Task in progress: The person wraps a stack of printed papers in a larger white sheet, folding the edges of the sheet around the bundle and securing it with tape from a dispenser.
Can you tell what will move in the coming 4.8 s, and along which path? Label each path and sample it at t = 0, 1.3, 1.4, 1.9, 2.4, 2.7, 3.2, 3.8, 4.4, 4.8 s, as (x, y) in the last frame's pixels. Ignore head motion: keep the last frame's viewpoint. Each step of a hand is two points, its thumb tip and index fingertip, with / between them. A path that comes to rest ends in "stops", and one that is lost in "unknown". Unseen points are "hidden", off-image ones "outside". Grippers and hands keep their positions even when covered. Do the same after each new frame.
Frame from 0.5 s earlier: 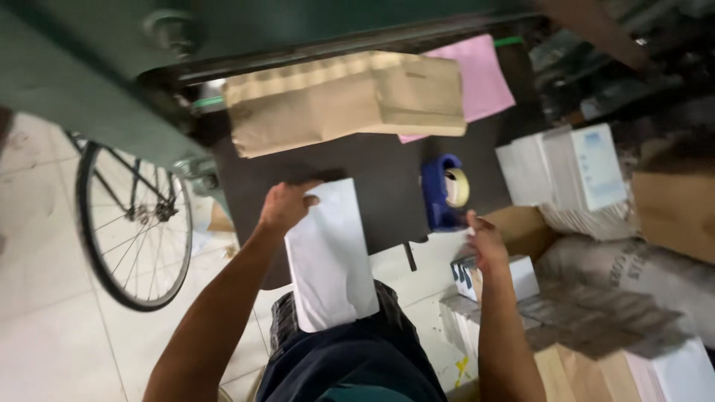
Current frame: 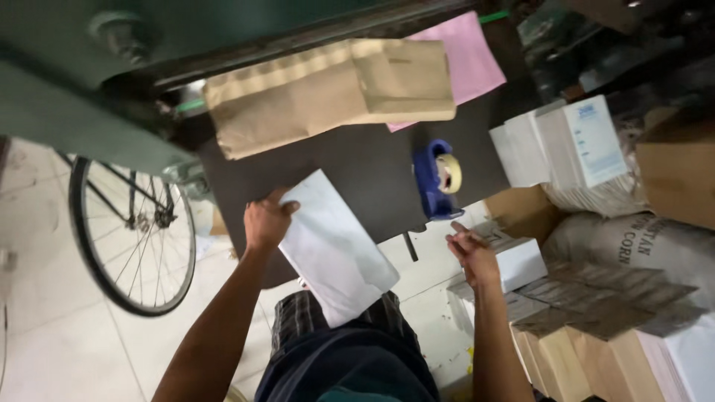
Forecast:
white paper-wrapped bundle: (334, 248) (326, 254) (319, 251) (292, 222) (299, 224) (300, 234) (308, 239) (309, 240) (308, 243) (304, 246)
left hand: (298, 201)/(288, 192) (288, 212)/(286, 205) (278, 222)/(275, 214) (308, 281)/(310, 285) (256, 197)/(261, 203) (267, 201)/(268, 213) (260, 212)/(251, 211) (302, 222)/(277, 207) (298, 218)/(264, 197) (273, 228)/(260, 217)
right hand: (459, 230)/(458, 226) (307, 213)/(323, 173) (329, 230)/(346, 182) (351, 233)/(353, 216) (291, 184)/(295, 173) (284, 200)/(290, 192) (303, 178)/(300, 163) (288, 204)/(292, 193) (284, 190)/(274, 197) (389, 169)/(382, 155)

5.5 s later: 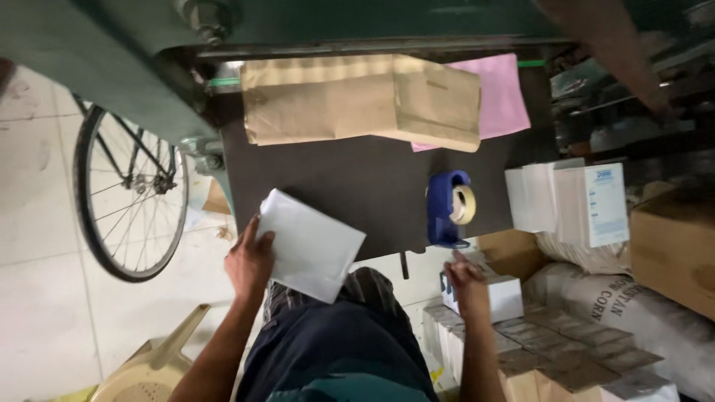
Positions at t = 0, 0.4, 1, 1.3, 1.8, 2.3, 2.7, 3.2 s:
white paper-wrapped bundle: (309, 245) (330, 245) (334, 241) (333, 243) (334, 244) (372, 322) (475, 398) (508, 377)
left hand: (271, 235)/(258, 217) (298, 229)/(277, 217) (297, 230)/(284, 218) (297, 230)/(288, 212) (292, 238)/(286, 223) (346, 310)/(332, 289) (464, 365)/(451, 347) (520, 328)/(508, 310)
right hand: (457, 264)/(458, 258) (365, 258)/(359, 236) (284, 214)/(294, 182) (296, 221)/(293, 182) (363, 282)/(373, 262) (416, 355)/(409, 321) outside outside/(490, 392)

